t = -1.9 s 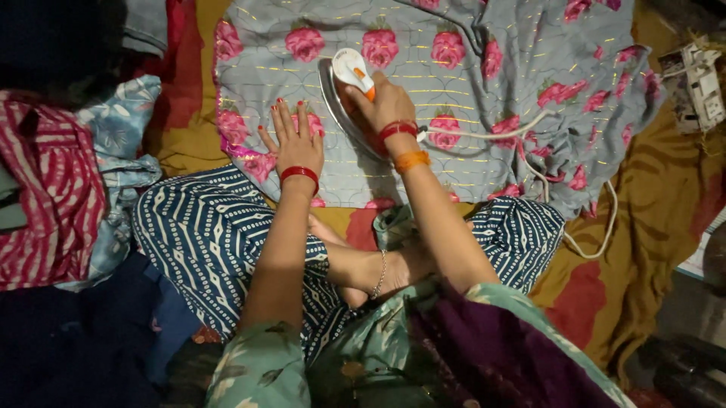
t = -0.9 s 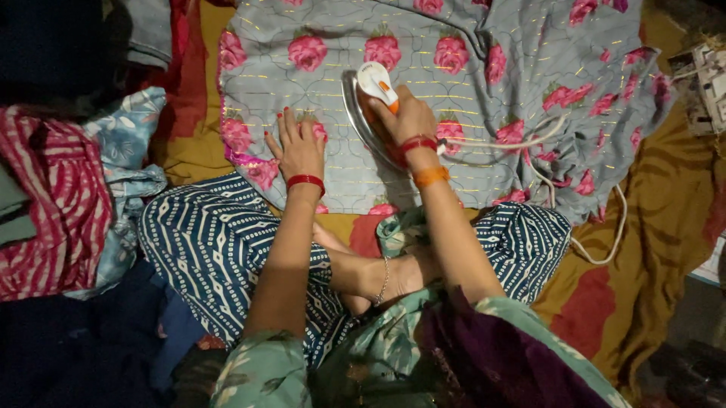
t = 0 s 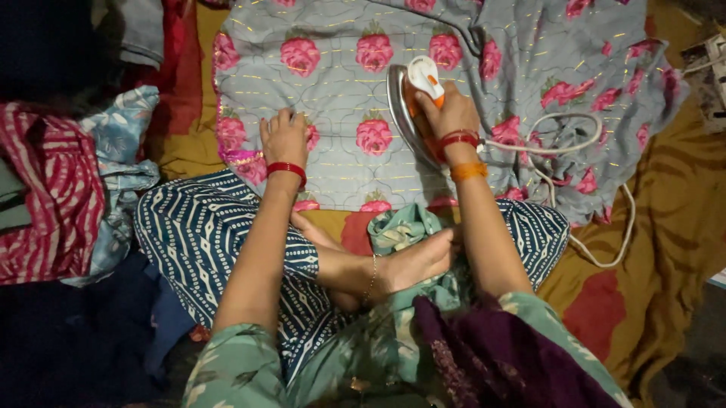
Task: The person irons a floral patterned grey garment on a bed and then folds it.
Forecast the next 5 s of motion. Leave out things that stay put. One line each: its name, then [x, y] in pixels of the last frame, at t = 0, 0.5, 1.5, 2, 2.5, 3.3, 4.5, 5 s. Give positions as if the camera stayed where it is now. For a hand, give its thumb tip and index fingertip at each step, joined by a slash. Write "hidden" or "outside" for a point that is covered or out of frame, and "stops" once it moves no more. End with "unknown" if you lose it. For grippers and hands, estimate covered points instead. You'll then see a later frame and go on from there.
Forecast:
orange and white electric iron: [424, 111] [444, 145] [521, 104] [529, 101] [488, 102] [432, 80] [412, 56] [396, 100]
grey garment with pink roses: [445, 100] [469, 102] [451, 120] [433, 120] [459, 117] [424, 102] stops
left hand: [307, 132]/[300, 118] [321, 158]/[317, 152] [457, 160]/[457, 117] [477, 178]/[477, 176] [362, 129]/[356, 105] [347, 52]/[343, 24] [336, 117]/[324, 82] [336, 125]/[322, 92]
right hand: [418, 94]/[442, 91] [449, 138]/[466, 130] [532, 116]/[553, 108] [543, 112]/[564, 104] [500, 110]/[518, 101] [439, 77]/[457, 67] [421, 47]/[436, 37] [405, 89]/[416, 84]

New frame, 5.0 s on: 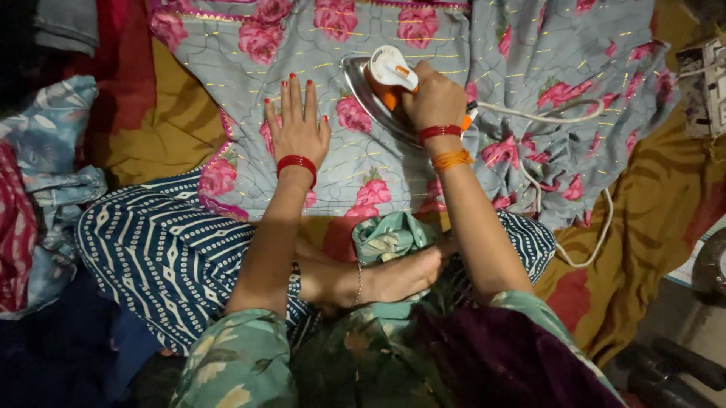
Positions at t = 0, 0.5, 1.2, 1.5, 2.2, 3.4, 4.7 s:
orange and white electric iron: [392, 96] [394, 47] [386, 91] [388, 62] [349, 80] [318, 62] [323, 130]
grey garment with pink roses: [425, 102] [425, 102] [425, 102] [422, 101] [407, 103] [398, 105] [419, 121]
left hand: [323, 120]/[308, 81] [349, 151]/[338, 126] [271, 100]/[261, 84] [233, 82]/[190, 61] [159, 53]/[142, 43] [233, 28]/[237, 17] [277, 133]/[248, 84]
right hand: [404, 85]/[416, 80] [407, 35]/[420, 20] [399, 81]/[409, 70] [397, 54]/[411, 41] [363, 72]/[374, 60] [332, 57]/[342, 35] [310, 126]/[345, 119]

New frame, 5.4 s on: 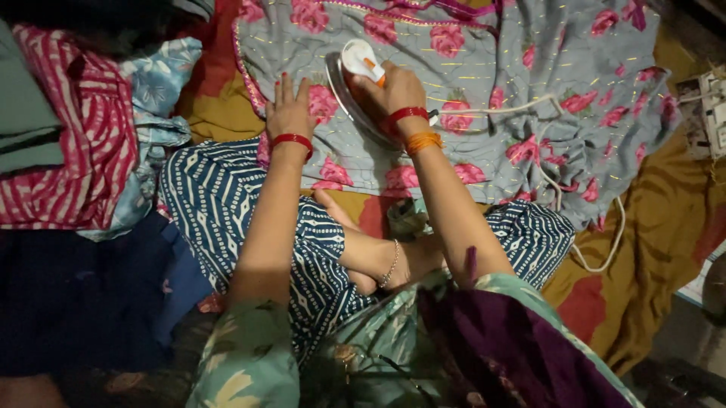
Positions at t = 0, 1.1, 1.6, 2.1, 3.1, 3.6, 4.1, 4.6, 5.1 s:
orange and white electric iron: [365, 93] [360, 115] [362, 84] [376, 116] [390, 98] [392, 66] [399, 103] [406, 70] [411, 101]
left hand: [318, 122]/[305, 78] [312, 109]/[311, 78] [321, 117]/[315, 87] [347, 127]/[334, 89] [354, 127]/[341, 90] [360, 129]/[350, 93] [366, 134]/[361, 98] stops
right hand: [357, 76]/[383, 71] [345, 108]/[374, 101] [351, 76]/[378, 72] [364, 105]/[391, 99] [380, 84]/[409, 85] [380, 50]/[410, 54] [390, 90]/[417, 89] [397, 52]/[424, 56] [402, 88]/[429, 90]

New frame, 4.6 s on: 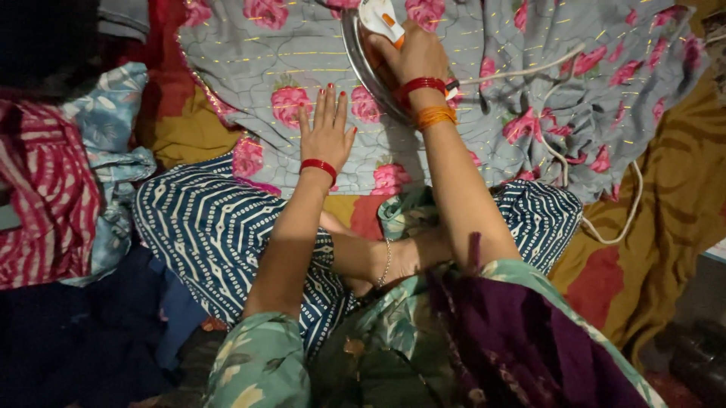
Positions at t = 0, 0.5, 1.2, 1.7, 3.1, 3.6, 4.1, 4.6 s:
orange and white electric iron: [386, 57] [395, 92] [410, 63] [415, 78] [427, 61] [431, 68] [429, 54] [431, 52]
right hand: [373, 39]/[405, 38] [383, 80]/[413, 76] [400, 46]/[429, 40] [407, 66]/[437, 58] [421, 40]/[449, 41] [424, 49]/[451, 52] [421, 34]/[449, 32] [423, 32]/[450, 34]

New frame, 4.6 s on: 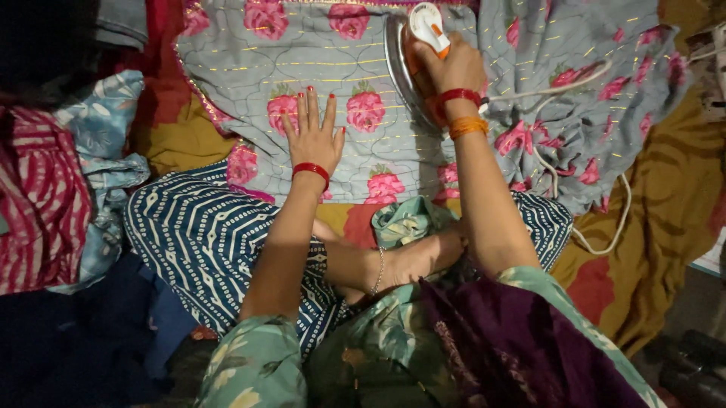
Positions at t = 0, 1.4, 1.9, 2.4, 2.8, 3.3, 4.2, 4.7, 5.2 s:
orange and white electric iron: [424, 66] [428, 68] [424, 78] [416, 73] [410, 67] [389, 82] [364, 90] [356, 78] [336, 83]
left hand: [342, 130]/[331, 94] [343, 130]/[333, 94] [342, 130]/[332, 95] [343, 129]/[333, 93] [343, 130]/[334, 94] [328, 119]/[307, 82] [335, 129]/[311, 82] [319, 145]/[300, 85] [315, 140]/[279, 83]
right hand: [417, 46]/[443, 48] [420, 47]/[449, 53] [416, 60]/[444, 65] [408, 61]/[435, 60] [403, 50]/[429, 45] [378, 72]/[403, 63] [351, 88]/[375, 70] [344, 70]/[368, 60] [321, 77]/[348, 65]

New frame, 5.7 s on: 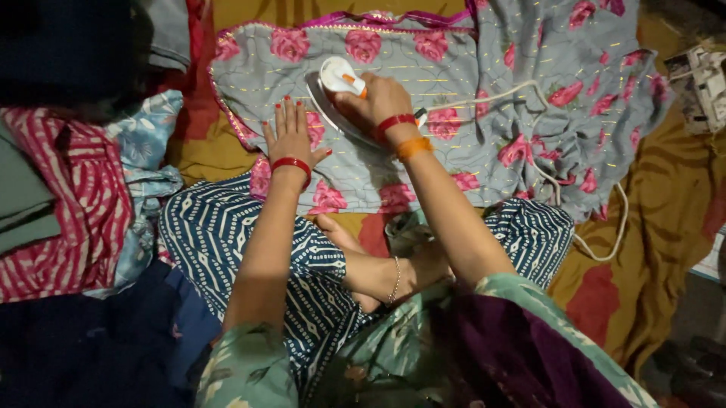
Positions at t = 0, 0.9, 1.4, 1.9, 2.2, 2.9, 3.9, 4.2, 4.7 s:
orange and white electric iron: [348, 104] [356, 122] [364, 98] [387, 128] [394, 104] [424, 115] [432, 137] [436, 130] [502, 70]
grey garment with pink roses: [448, 110] [448, 110] [448, 110] [448, 110] [448, 110] [448, 110] [448, 110] [448, 110] [459, 126]
left hand: [329, 153]/[298, 101] [330, 152]/[307, 108] [331, 149]/[312, 112] [332, 151]/[315, 115] [334, 149]/[317, 112] [332, 151]/[317, 114] [336, 125]/[325, 94] [357, 91]/[346, 54] [384, 47]/[376, 27]
right hand: [337, 95]/[361, 86] [345, 114]/[373, 107] [351, 87]/[378, 81] [376, 115]/[405, 113] [383, 92]/[412, 90] [414, 99]/[437, 101] [426, 136]/[444, 118] [436, 133]/[448, 115] [520, 84]/[529, 74]

